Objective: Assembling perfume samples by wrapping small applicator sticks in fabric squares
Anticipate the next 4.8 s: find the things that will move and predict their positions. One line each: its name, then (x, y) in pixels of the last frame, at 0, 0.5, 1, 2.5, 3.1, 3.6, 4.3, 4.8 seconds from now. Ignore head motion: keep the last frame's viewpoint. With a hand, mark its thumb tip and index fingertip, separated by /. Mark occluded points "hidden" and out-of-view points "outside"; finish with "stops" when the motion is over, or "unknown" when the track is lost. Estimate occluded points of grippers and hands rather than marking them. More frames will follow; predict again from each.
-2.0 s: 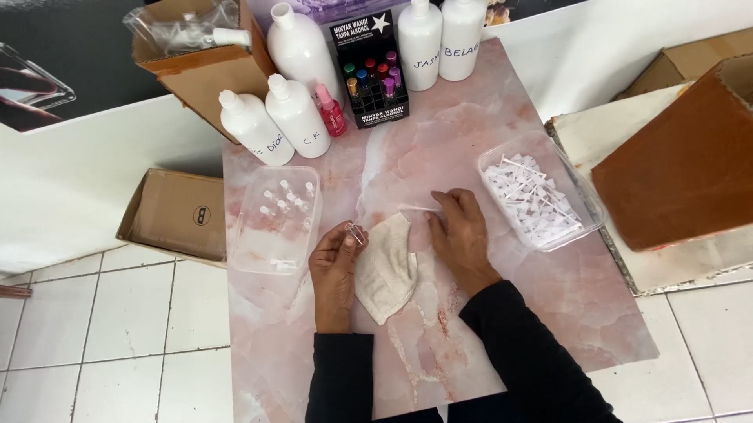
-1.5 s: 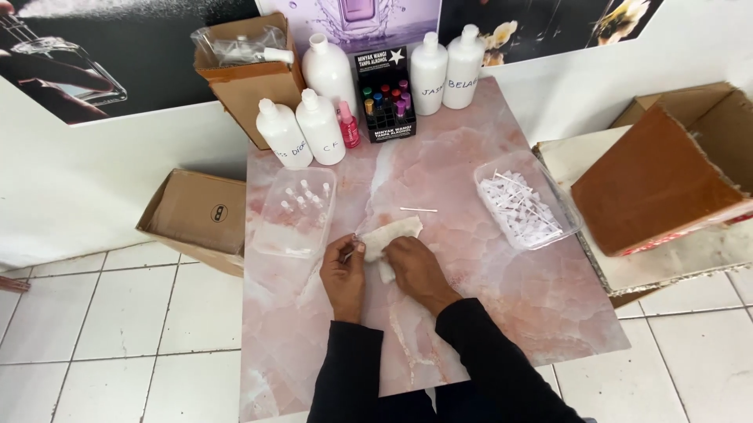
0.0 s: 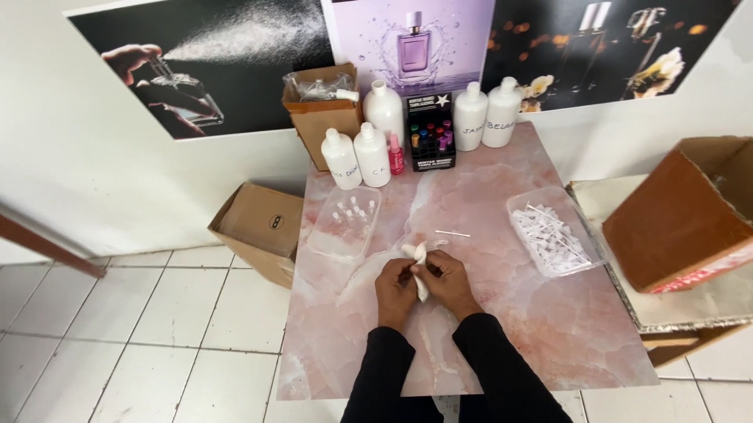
cream fabric square: (418, 268) (429, 262) (439, 257) (432, 245) (425, 246) (421, 246) (413, 247) (422, 249)
left hand: (417, 269)/(415, 261) (419, 267)/(422, 252) (412, 259)/(415, 251) (404, 259)/(409, 240) (436, 267)/(432, 256) (438, 268)/(429, 264) (419, 262)/(411, 256) (420, 258)/(419, 256)
right hand: (412, 266)/(415, 270) (429, 262)/(429, 259) (445, 256)/(443, 245) (455, 250)/(450, 252) (442, 256)/(433, 258) (434, 253)/(431, 254) (418, 269)/(415, 255) (431, 263)/(420, 264)

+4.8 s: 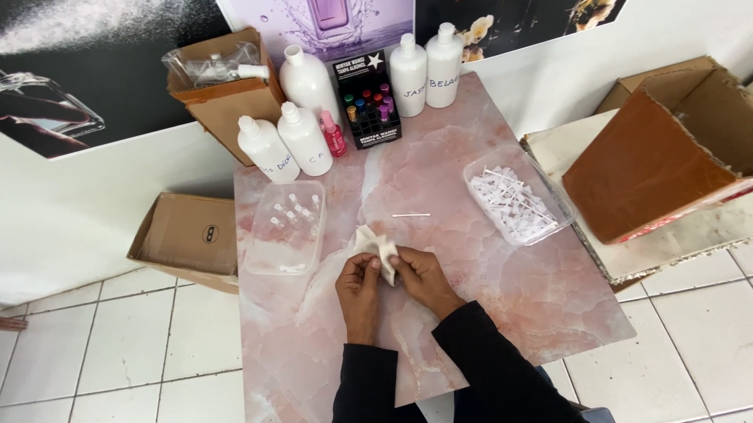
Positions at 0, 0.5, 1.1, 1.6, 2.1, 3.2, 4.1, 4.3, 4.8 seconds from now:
cream fabric square: (378, 249) (392, 243) (403, 254) stops
small clear glass vial: hidden (345, 263) (395, 259) (396, 251) hidden (397, 250) (397, 250) (399, 247) (386, 233)
white plastic applicator cap: hidden hidden hidden hidden hidden (503, 183) (407, 225) (405, 226) (387, 216)
left hand: (378, 257)/(377, 254) (336, 269)/(334, 265) (398, 257)/(394, 253) (403, 255)/(394, 241) (447, 234)/(443, 225) (504, 197)/(504, 190) (411, 256)/(386, 233) (413, 251)/(395, 241) (396, 228)/(390, 218)
right hand: (392, 258)/(379, 262) (407, 235)/(399, 229) (404, 268)/(396, 248) (402, 256)/(398, 244) (490, 226)/(487, 219) (510, 186)/(504, 178) (405, 228)/(401, 220) (404, 229)/(402, 221) (389, 213)/(383, 211)

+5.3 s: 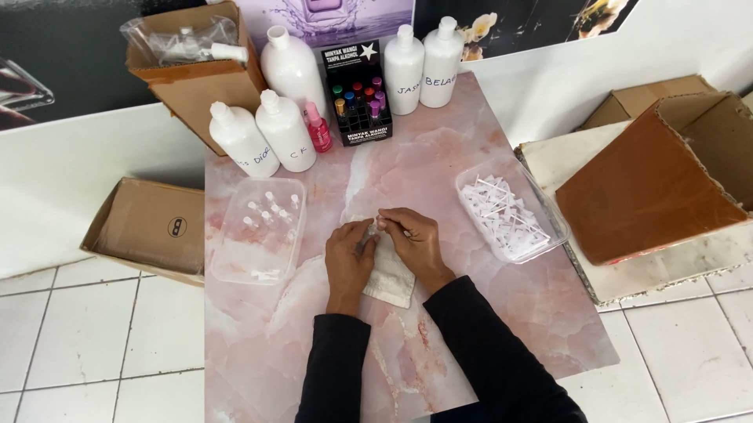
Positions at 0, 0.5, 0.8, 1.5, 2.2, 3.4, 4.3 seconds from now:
white plastic applicator cap: (376, 221) (374, 225) (369, 230) (366, 231) (367, 233) hidden hidden
left hand: (376, 236)/(375, 220) (376, 239)/(376, 222) (375, 240)/(370, 221) (376, 239)/(371, 230) (374, 240)/(371, 231) (374, 240)/(371, 233) (298, 244)/(301, 229)
right hand: (381, 219)/(377, 212) (376, 221)/(371, 217) (373, 227)/(368, 228) (367, 230)/(365, 231) (369, 232)/(368, 232) (371, 232)/(368, 233) (324, 212)/(315, 204)

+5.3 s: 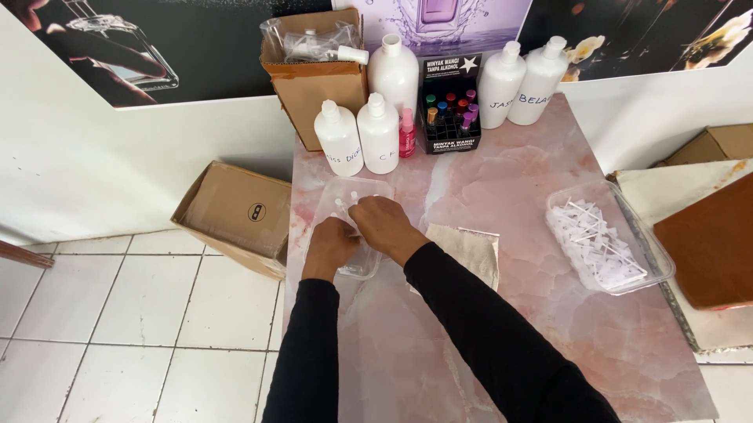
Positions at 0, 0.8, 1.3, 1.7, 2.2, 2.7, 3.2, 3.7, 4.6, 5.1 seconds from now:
cream fabric square: (464, 256) (464, 256) (464, 256) (464, 256) (464, 256) (464, 256) (464, 256) (464, 256) (464, 256) (472, 276)
small clear glass vial: hidden hidden hidden hidden hidden hidden outside outside (466, 261) (456, 256)
left hand: (359, 238)/(354, 233) (462, 249)/(463, 235) outside outside outside outside outside outside (482, 263)/(468, 253) (471, 257)/(457, 244)
right hand: (364, 222)/(361, 223) (502, 254)/(494, 249) outside outside outside outside outside outside (489, 257)/(490, 249) (486, 270)/(499, 257)

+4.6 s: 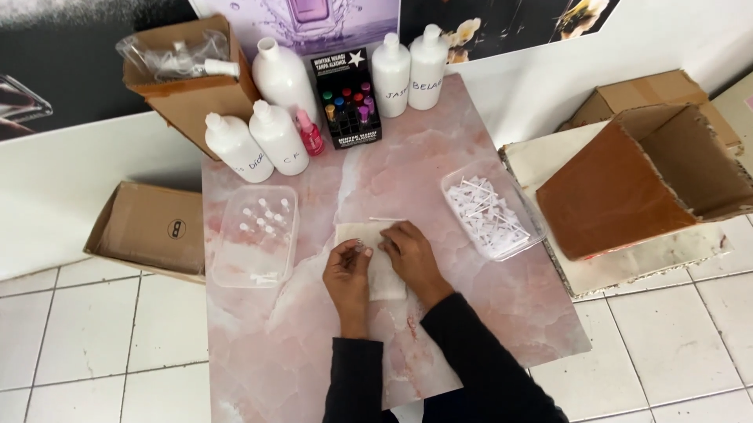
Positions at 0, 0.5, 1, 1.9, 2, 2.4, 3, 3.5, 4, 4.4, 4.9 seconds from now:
left hand: (371, 248)/(358, 241) (362, 244)/(348, 234) (363, 245)/(351, 233) (359, 246)/(349, 236) (358, 246)/(349, 237) (359, 252)/(354, 240) (367, 257)/(363, 245) (364, 252)/(359, 237) (353, 247)/(342, 236) (366, 251)/(368, 240) (362, 249)/(354, 235)
right hand: (380, 241)/(381, 233) (383, 251)/(395, 237) (375, 237)/(375, 228) (380, 263)/(386, 262) (376, 251)/(379, 256) (395, 225)/(382, 231) (372, 244)/(363, 244) (369, 242)/(361, 245) (362, 255)/(358, 249) (367, 247)/(364, 241) (367, 249)/(367, 238)

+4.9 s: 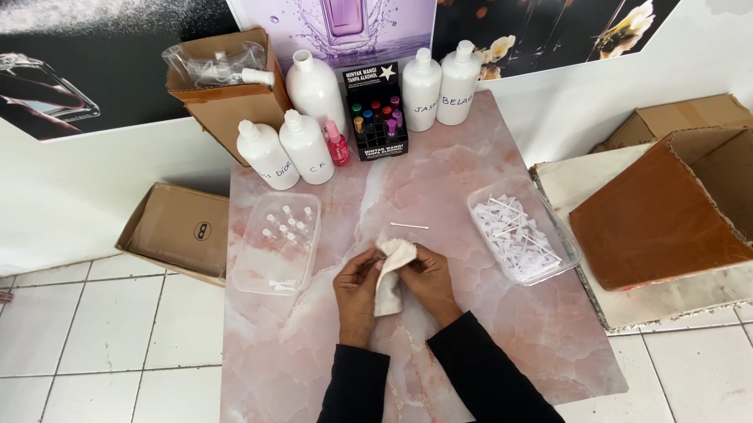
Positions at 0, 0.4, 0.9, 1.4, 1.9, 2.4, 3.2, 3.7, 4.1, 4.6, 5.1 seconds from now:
cream fabric square: (391, 274) (391, 276) (390, 283) (390, 280) (392, 274) (388, 272) (401, 258) (392, 273) (385, 277) (395, 262) (394, 277)
small clear glass vial: hidden hidden hidden hidden (374, 256) (372, 254) (367, 254) (359, 256) (361, 258) (367, 260) (381, 272)
left hand: (383, 262)/(375, 247) (385, 263)/(384, 256) (384, 263)/(382, 255) (380, 261)/(380, 256) (376, 255)/(375, 252) (366, 253)/(369, 238) (375, 259)/(368, 247) (362, 262)/(357, 251) (360, 259)/(359, 251) (379, 263)/(375, 249) (398, 271)/(391, 260)
right hand: (388, 263)/(389, 251) (388, 261)/(384, 257) (388, 265)/(385, 254) (388, 264)/(381, 254) (389, 257)/(388, 252) (389, 251)/(386, 257) (421, 238)/(409, 234) (423, 232)/(415, 223) (366, 293)/(375, 263) (424, 236)/(383, 239) (403, 251)/(395, 258)

